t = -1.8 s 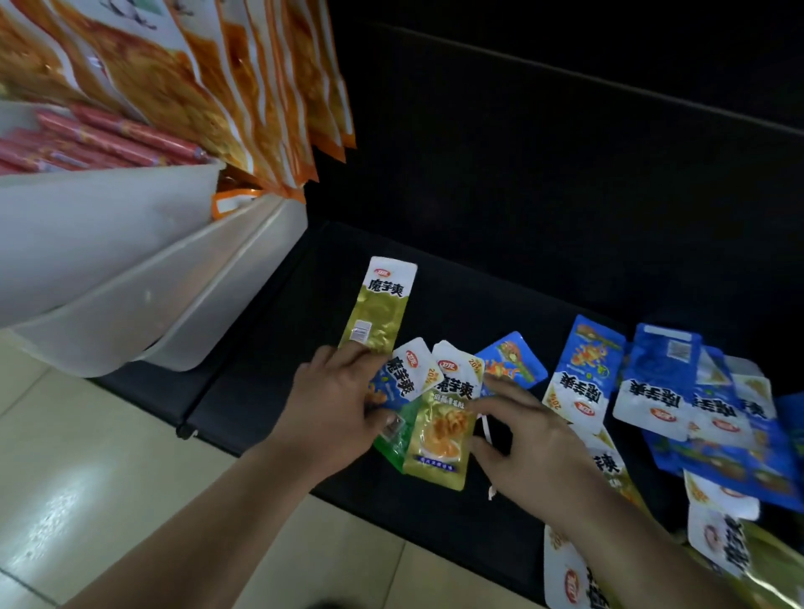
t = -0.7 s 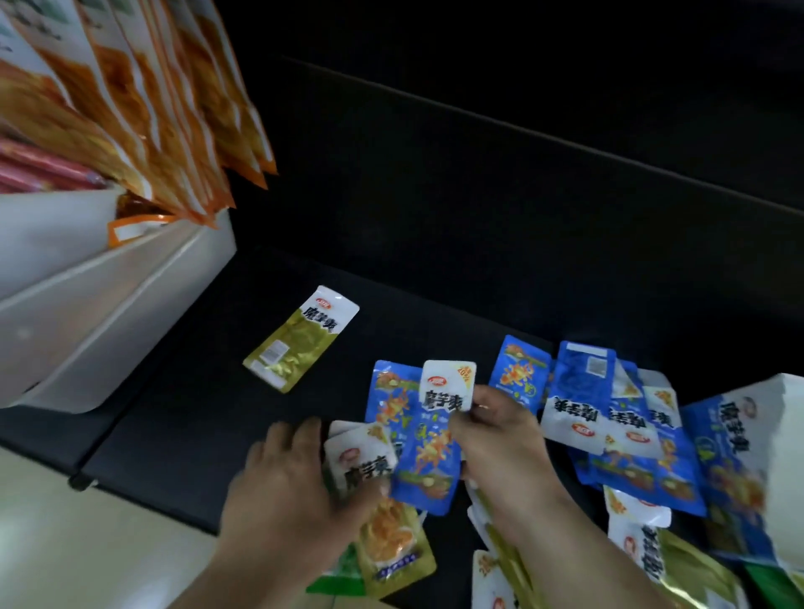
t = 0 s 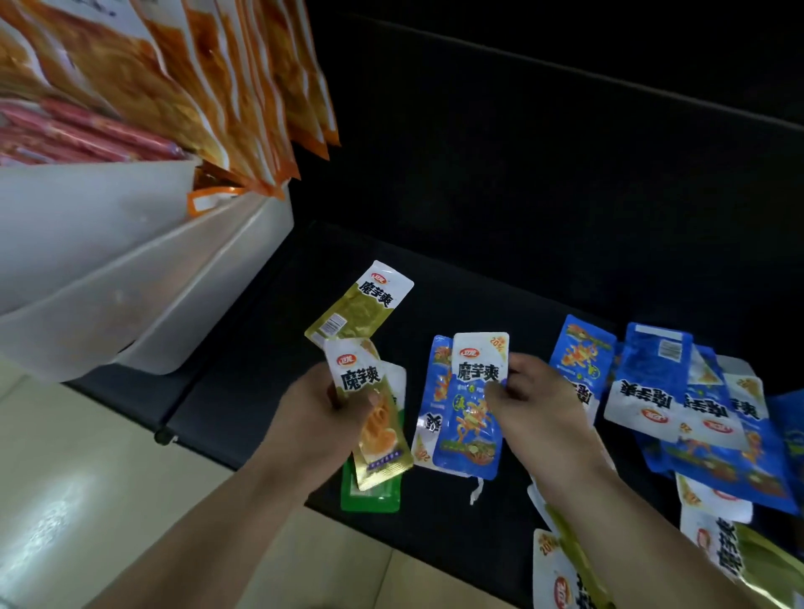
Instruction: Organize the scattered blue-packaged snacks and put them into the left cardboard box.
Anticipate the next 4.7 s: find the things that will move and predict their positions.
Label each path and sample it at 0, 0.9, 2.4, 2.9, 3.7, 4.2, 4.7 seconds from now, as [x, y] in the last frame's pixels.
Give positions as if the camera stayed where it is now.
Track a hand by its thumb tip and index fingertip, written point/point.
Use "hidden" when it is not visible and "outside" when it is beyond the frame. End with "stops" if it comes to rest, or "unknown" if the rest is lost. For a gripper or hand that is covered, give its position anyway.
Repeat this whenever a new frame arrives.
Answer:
gold snack packet with barcode: [361, 305] [393, 287] hidden hidden hidden hidden hidden
blue snack packet: [474, 404] [466, 391] [571, 357] [560, 348] stops
blue snack packet: [435, 402] [428, 385] [570, 345] [550, 357] stops
gold snack packets: [369, 412] [365, 318] [508, 477] [512, 453] [521, 474] [553, 487] [550, 484]
green snack packet: [372, 492] [329, 391] [492, 557] [500, 561] [525, 583] [547, 605] [550, 601]
bunch of gold snack packets: [572, 552] [572, 552] [572, 552] [572, 552] [643, 582] [658, 580] outside
left hand: [372, 388]/[371, 386] [365, 325]/[350, 310] [596, 372]/[552, 341] [537, 465]/[504, 401] [549, 503]/[524, 424] [559, 498]/[547, 467] [553, 516]/[538, 459]
right hand: [485, 387]/[482, 367] [448, 384]/[465, 363] [731, 438]/[734, 420] [711, 565]/[693, 507] outside/[662, 549] [613, 537]/[619, 461] [591, 516]/[595, 460]

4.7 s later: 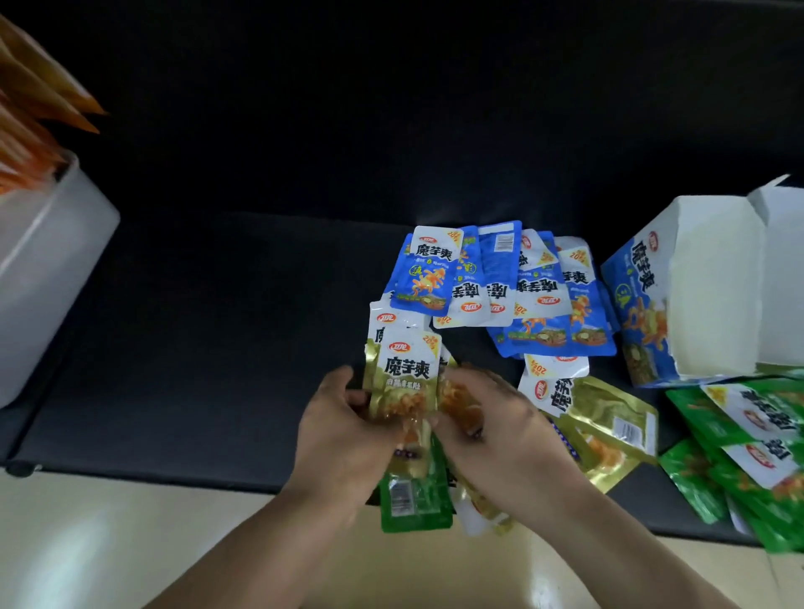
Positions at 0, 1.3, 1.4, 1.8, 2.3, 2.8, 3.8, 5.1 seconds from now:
gold snack packets: [407, 397] [410, 388] [414, 383] [425, 395] [428, 418] [434, 421] [421, 400] [570, 326]
green snack packet: [416, 496] [413, 472] [406, 462] [417, 460] [434, 489] [453, 503] [446, 483] [567, 465]
bunch of gold snack packets: [490, 477] [507, 491] stops
left hand: [413, 423]/[388, 378] [424, 491]/[408, 412] [429, 480]/[414, 412] [397, 379]/[394, 310] [401, 402]/[395, 348] [399, 369]/[393, 331] [418, 449]/[415, 428] [590, 357]/[566, 235]
right hand: [435, 413]/[441, 363] [410, 415]/[403, 351] [410, 416]/[403, 347] [417, 431]/[411, 357] [430, 456]/[411, 373] [448, 467]/[409, 385] [431, 427]/[421, 345] [596, 385]/[630, 284]

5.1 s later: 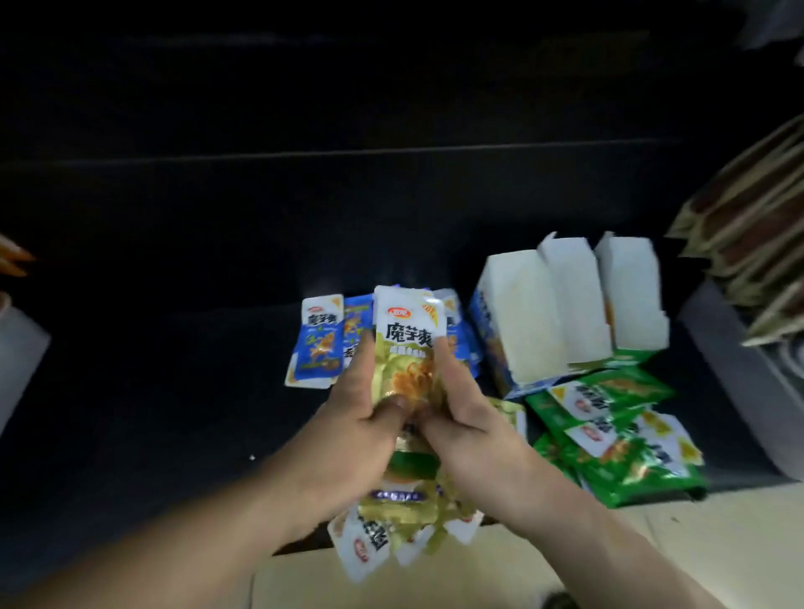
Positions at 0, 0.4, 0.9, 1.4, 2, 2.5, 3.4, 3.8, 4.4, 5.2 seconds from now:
gold snack packets: [408, 364] [511, 369] [554, 339] [545, 359] [604, 323] [578, 326] [574, 339] stops
green snack packet: [410, 465] [511, 468] [561, 412] [545, 430] [601, 365] [581, 374] [592, 335] stops
bunch of gold snack packets: [402, 525] [402, 525] [402, 525] [402, 525] [402, 525] [402, 525] [402, 525] [402, 525] [431, 484] [436, 467]
left hand: [408, 385]/[381, 306] [531, 374]/[529, 301] [575, 337]/[557, 277] [562, 355]/[543, 292] [630, 328]/[623, 296] [595, 312]/[589, 281] [588, 329]/[586, 328] [511, 339]/[517, 327] [416, 522]/[389, 451] [429, 490]/[403, 478]
right hand: [422, 403]/[441, 328] [540, 409]/[544, 353] [654, 399]/[628, 343] [621, 390]/[591, 357] [643, 367]/[620, 330] [677, 391]/[673, 336] [591, 405]/[590, 387] [586, 424]/[586, 415] [470, 496]/[476, 441] [465, 499]/[469, 441]

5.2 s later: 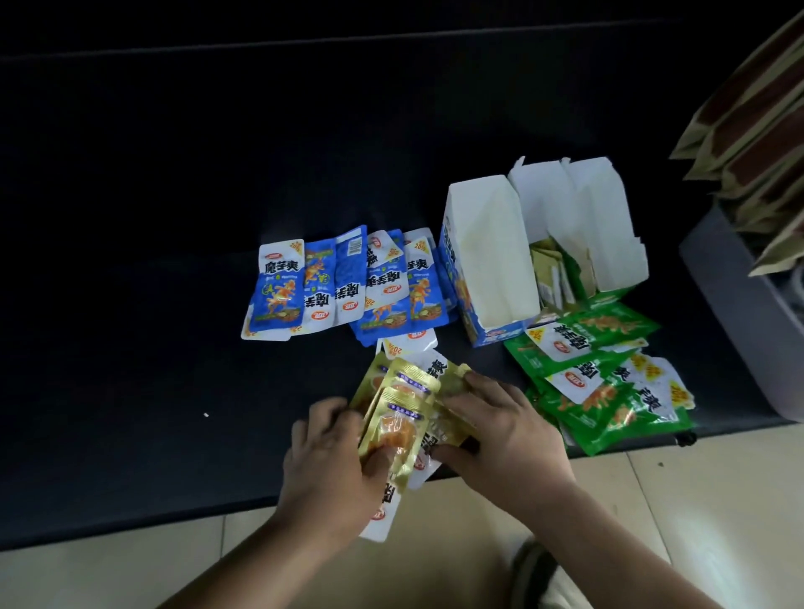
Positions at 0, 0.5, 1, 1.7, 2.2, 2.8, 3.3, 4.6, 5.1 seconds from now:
bunch of gold snack packets: [402, 421] [419, 431] [421, 431] [386, 396] [427, 388] [454, 368] [557, 255] [540, 237] [540, 237]
bunch of green snack packets: [580, 352] [580, 352] [580, 352] [580, 352] [580, 352] [580, 352] [580, 352] [605, 360] [611, 371]
bunch of green snack packets: [634, 404] [634, 404] [634, 404] [634, 404] [634, 404] [634, 404] [634, 404] [667, 395] [684, 401]
left hand: [391, 444]/[366, 433] [432, 460]/[381, 436] [434, 462]/[392, 436] [393, 433]/[378, 408] [445, 417]/[423, 391] [442, 401]/[444, 312] [597, 246]/[610, 222] [591, 373]/[564, 328] [583, 388]/[580, 371]
right hand: [429, 452]/[436, 392] [448, 450]/[457, 371] [460, 442]/[462, 391] [445, 394]/[442, 379] [442, 398]/[451, 346] [474, 389]/[481, 321] [606, 232]/[617, 232] [627, 410]/[657, 389] [620, 396]/[667, 386]

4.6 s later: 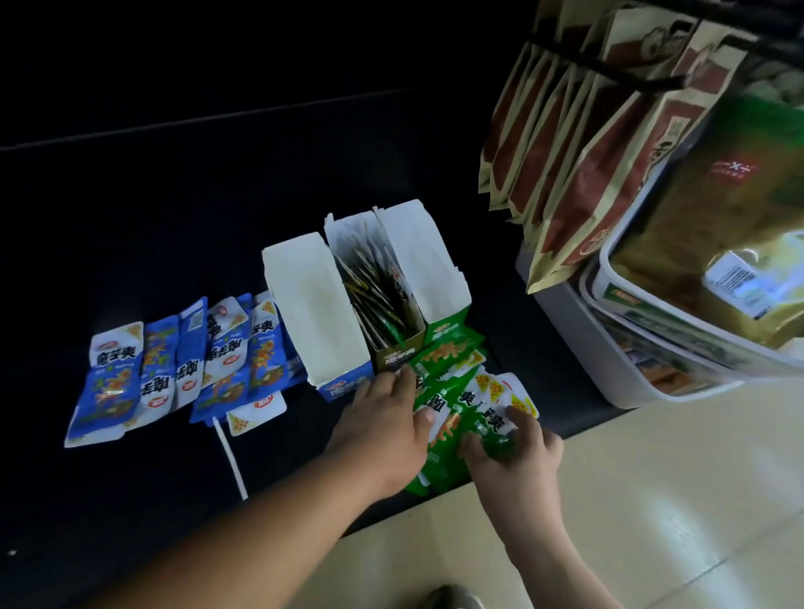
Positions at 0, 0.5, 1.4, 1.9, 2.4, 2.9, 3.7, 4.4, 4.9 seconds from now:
bunch of green snack packets: [446, 389] [452, 399] [467, 403] [473, 402] [493, 379] [429, 268] [411, 260] [424, 269] [424, 269]
bunch of green snack packets: [494, 414] [501, 420] [505, 406] [439, 491] [440, 417] [440, 417] [440, 417] [449, 404] [447, 415]
left hand: [430, 406]/[410, 364] [428, 422]/[423, 406] [454, 433]/[444, 367] [463, 436]/[440, 382] [478, 410]/[491, 353] [428, 292]/[434, 251] [410, 287]/[419, 260] [432, 436]/[434, 411] [429, 418]/[433, 395]
right hand: [469, 435]/[498, 407] [453, 425]/[505, 402] [463, 435]/[480, 389] [461, 427]/[489, 378] [489, 402]/[514, 343] [439, 295]/[437, 261] [422, 281]/[409, 277] [459, 396]/[475, 376] [454, 416]/[473, 381]

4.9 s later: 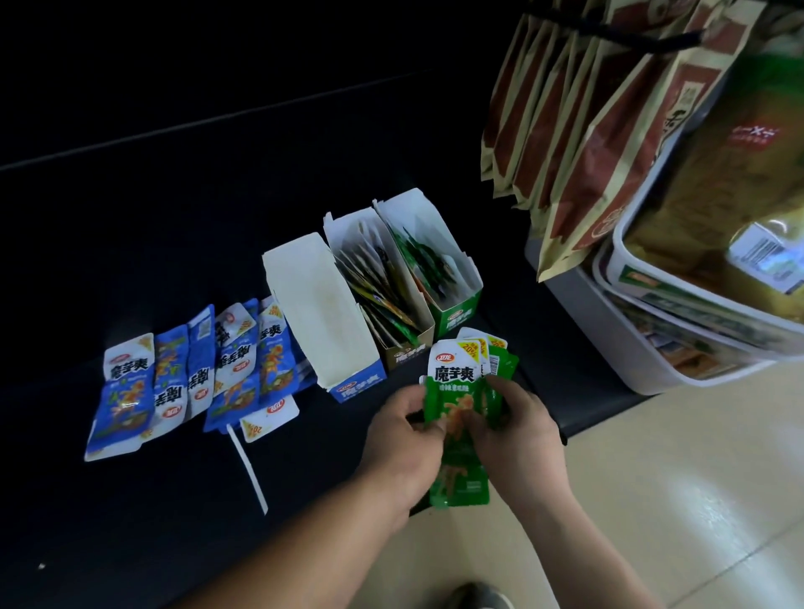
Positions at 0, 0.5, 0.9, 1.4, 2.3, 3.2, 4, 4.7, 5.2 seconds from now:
blue snack packet: [123, 393] [123, 393] [123, 393] [123, 393] [123, 393] [123, 393] [123, 393] [122, 393] [137, 405]
bunch of green snack packets: [460, 412] [461, 418] [481, 401] [452, 396] [443, 301] [428, 256] [465, 259] stops
bunch of blue snack packets: [220, 364] [220, 364] [220, 364] [220, 364] [220, 364] [220, 364] [220, 364] [203, 367] [200, 397]
left hand: [441, 416]/[445, 392] [463, 426]/[456, 392] [476, 454]/[471, 369] [403, 392]/[405, 340] [437, 314]/[420, 250] [400, 254]/[391, 237] [238, 404]/[246, 380] [171, 416]/[147, 382] [140, 424]/[109, 397]
right hand: [467, 412]/[485, 375] [465, 420]/[477, 383] [486, 380]/[520, 328] [487, 388]/[518, 338] [456, 287]/[469, 251] [427, 271]/[433, 243] [269, 391]/[261, 369] [186, 387]/[212, 343] [160, 425]/[204, 383]

